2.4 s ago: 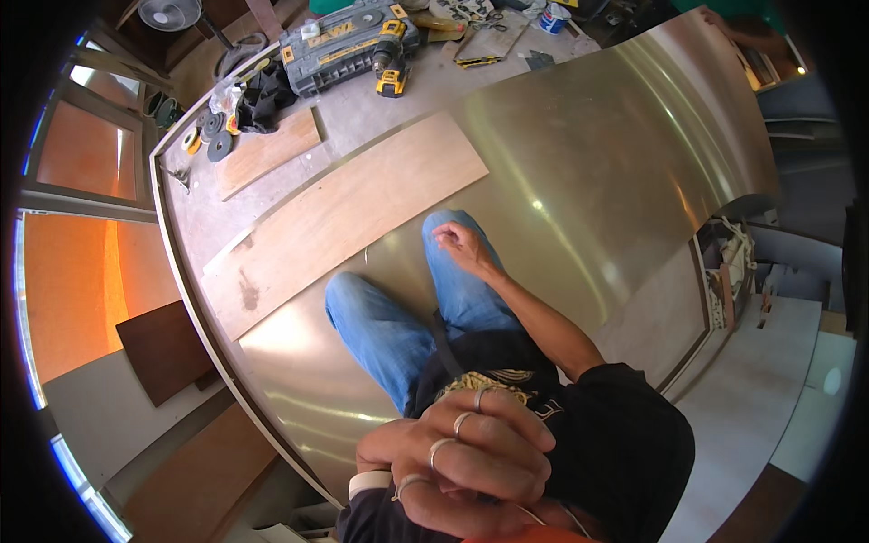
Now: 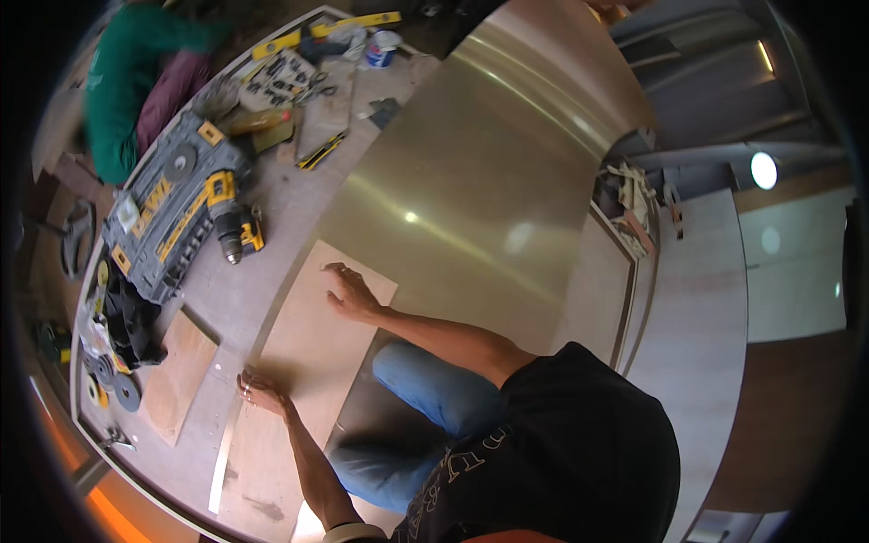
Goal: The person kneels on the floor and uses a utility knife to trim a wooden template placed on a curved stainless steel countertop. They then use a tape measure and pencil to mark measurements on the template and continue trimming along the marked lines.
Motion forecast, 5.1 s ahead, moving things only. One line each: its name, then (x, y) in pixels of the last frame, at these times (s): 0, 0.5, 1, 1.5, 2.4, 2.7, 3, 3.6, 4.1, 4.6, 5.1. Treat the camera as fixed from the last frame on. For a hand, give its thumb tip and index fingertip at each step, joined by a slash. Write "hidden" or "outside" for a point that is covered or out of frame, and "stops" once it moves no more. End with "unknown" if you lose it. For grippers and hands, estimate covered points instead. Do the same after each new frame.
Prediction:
left hand: (262, 371)/(253, 367) (326, 414)/(316, 404) (348, 401)/(337, 387) (460, 337)/(460, 318) (393, 394)/(380, 374) (444, 301)/(437, 282) (441, 241)/(428, 222) (444, 249)/(435, 228) (448, 251)/(438, 231) (453, 241)/(442, 222) (426, 419)/(413, 422)
right hand: (342, 291)/(338, 271) (540, 339)/(543, 336) (506, 474)/(514, 473) (486, 464)/(506, 464) (559, 353)/(559, 341) (555, 248)/(560, 229) (514, 201)/(528, 188) (431, 155)/(438, 133) (452, 130)/(464, 114) (468, 205)/(475, 183) (467, 220)/(466, 195)

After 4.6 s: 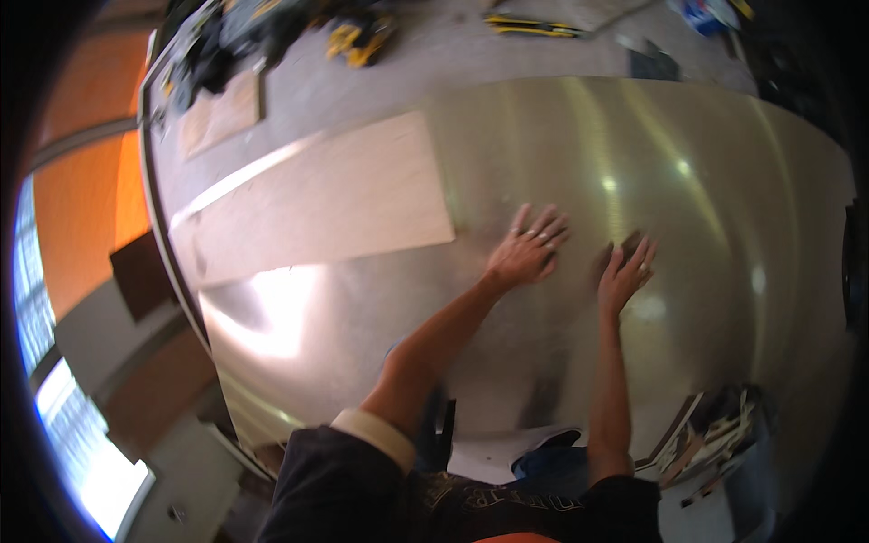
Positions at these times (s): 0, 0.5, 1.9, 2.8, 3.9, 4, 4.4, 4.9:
long plywood template board: (319, 201) (319, 201) (319, 201) (319, 201) (283, 234) (279, 233) (270, 236) (277, 240)
grey knife: hidden hidden hidden hidden (265, 188) (267, 185) (278, 185) (294, 182)
left hand: (555, 258)/(569, 229) (349, 347)/(338, 335) (370, 372)/(330, 364) (355, 386)/(335, 384) (193, 237)/(186, 243) (194, 237)/(188, 243) (197, 237)/(190, 242) (202, 239)/(192, 242)
right hand: (615, 245)/(647, 236) (597, 254)/(628, 231) (633, 451)/(646, 435) unknown

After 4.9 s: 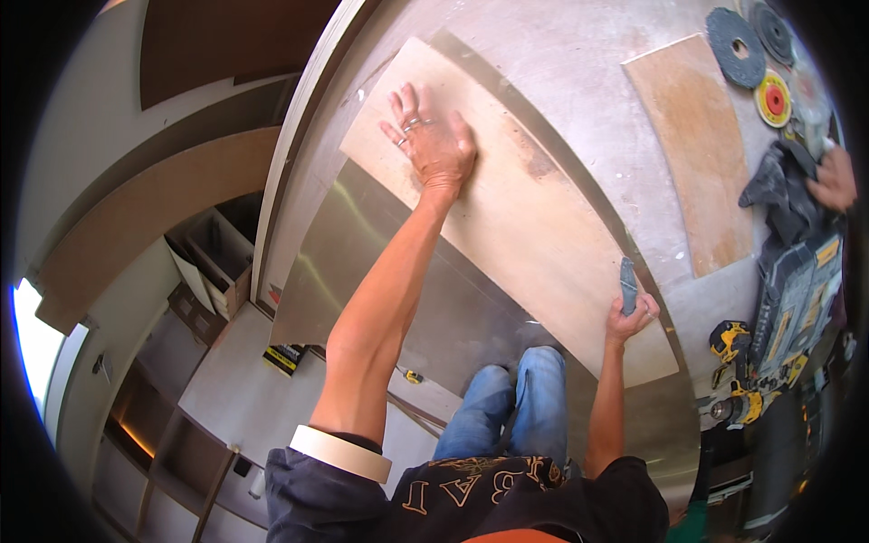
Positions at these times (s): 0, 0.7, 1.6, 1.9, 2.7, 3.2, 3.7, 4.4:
long plywood template board: (523, 217) (533, 215) (528, 203) (528, 203) (528, 203) (528, 203) (528, 203) (536, 232)
grey knife: (627, 286) (622, 226) (393, 213) (340, 213) (335, 221) (328, 215) (528, 100) (490, 71)
left hand: (455, 117)/(423, 87) (463, 119)/(433, 89) (467, 128)/(439, 91) (464, 126)/(435, 93) (464, 124)/(436, 92) (462, 124)/(435, 91) (452, 119)/(431, 90) (378, 163)/(353, 152)
right hand: (625, 294)/(636, 298) (600, 255)/(615, 244) (348, 228)/(323, 216) (357, 207)/(340, 198) (342, 199)/(336, 193) (345, 199)/(333, 193) (495, 131)/(513, 124) (494, 107)/(515, 92)

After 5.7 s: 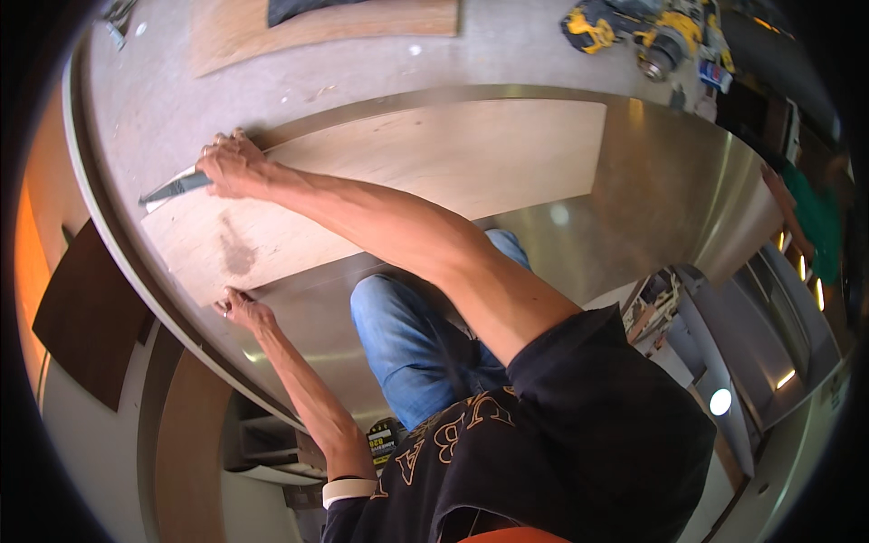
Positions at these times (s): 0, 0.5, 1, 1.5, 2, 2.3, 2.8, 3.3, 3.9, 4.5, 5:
long plywood template board: (380, 183) (407, 177) (438, 168) stops
grey knife: (181, 187) (593, 186) (524, 233) (528, 227) (529, 225) (529, 222) (531, 223) (532, 223) (578, 240) (574, 248) (603, 216)
left hand: (229, 285)/(215, 293) (220, 279)/(205, 290) (270, 251)/(237, 258) (291, 261)/(253, 275) (299, 258)/(258, 276) (299, 255)/(256, 271) (296, 261)/(253, 275) (297, 265)/(254, 276) (308, 271)/(256, 276) (314, 284)/(258, 291) (317, 292)/(260, 302)
right hand: (218, 189)/(214, 170) (572, 197)/(574, 200) (526, 252)/(535, 239) (529, 249)/(538, 236) (527, 244)/(537, 230) (527, 242)/(537, 228) (527, 244)/(537, 228) (527, 244)/(537, 227) (577, 240)/(568, 237) (574, 245)/(572, 240) (602, 214)/(598, 208)

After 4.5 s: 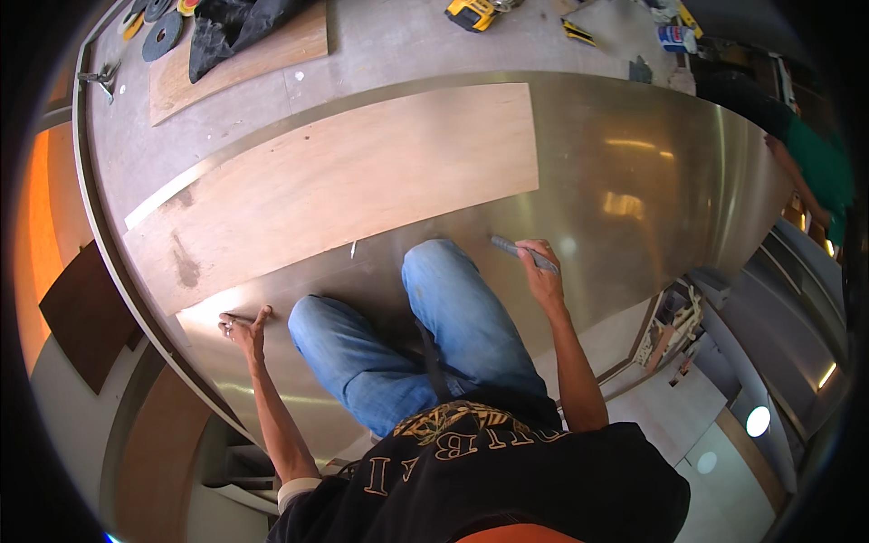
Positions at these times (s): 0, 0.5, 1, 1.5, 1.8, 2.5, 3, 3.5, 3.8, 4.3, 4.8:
long plywood template board: (339, 183) (339, 183) (337, 183) (282, 198) (268, 199) (251, 218) (261, 221) stops
grey knife: (524, 254) (544, 205) (507, 94) (362, 162) (295, 191) (315, 185) (319, 190) (242, 191) (197, 210) (147, 211) (147, 217)
left hand: (268, 308)/(221, 312) (269, 315)/(222, 322) (277, 288)/(232, 307) (192, 301)/(179, 307) (138, 266)/(134, 267) (142, 243)/(142, 238) stops
right hand: (523, 250)/(521, 245) (541, 203)/(538, 198) (509, 92)/(504, 83) (360, 127)/(360, 138) (275, 183)/(290, 180) (300, 176)/(310, 177) (304, 176)/(311, 177) (234, 199)/(247, 197) (183, 200)/(197, 202) (151, 216)/(152, 204) (151, 217)/(151, 209)

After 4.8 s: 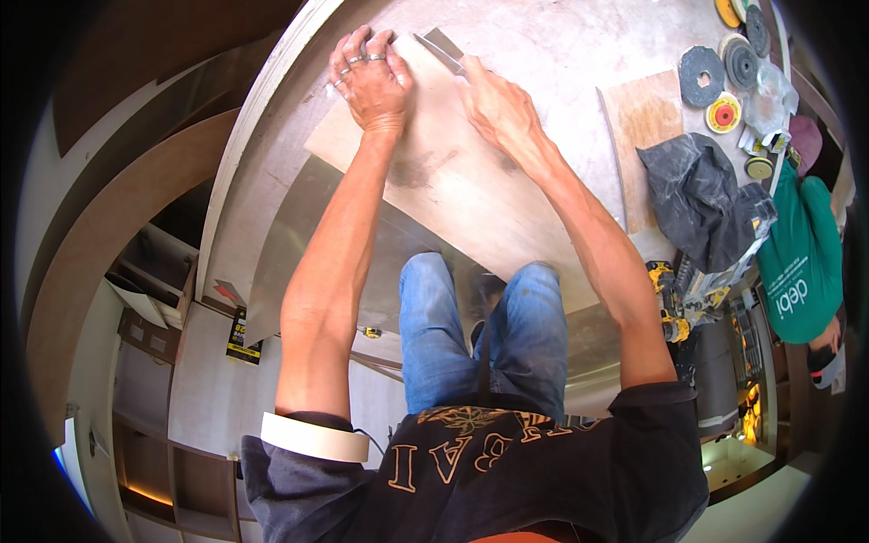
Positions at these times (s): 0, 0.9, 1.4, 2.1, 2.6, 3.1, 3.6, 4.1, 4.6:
grey knife: (451, 64) (517, 132) (455, 58) (559, 197) (463, 61) (454, 58) (451, 58) (448, 60) (567, 210)
right hand: (461, 84)/(466, 68) (525, 149)/(531, 137) (464, 75)/(474, 70) (560, 212)/(564, 196) (472, 86)/(480, 77) (464, 77)/(470, 70) (459, 76)/(466, 70) (458, 76)/(464, 68) (568, 226)/(573, 217)

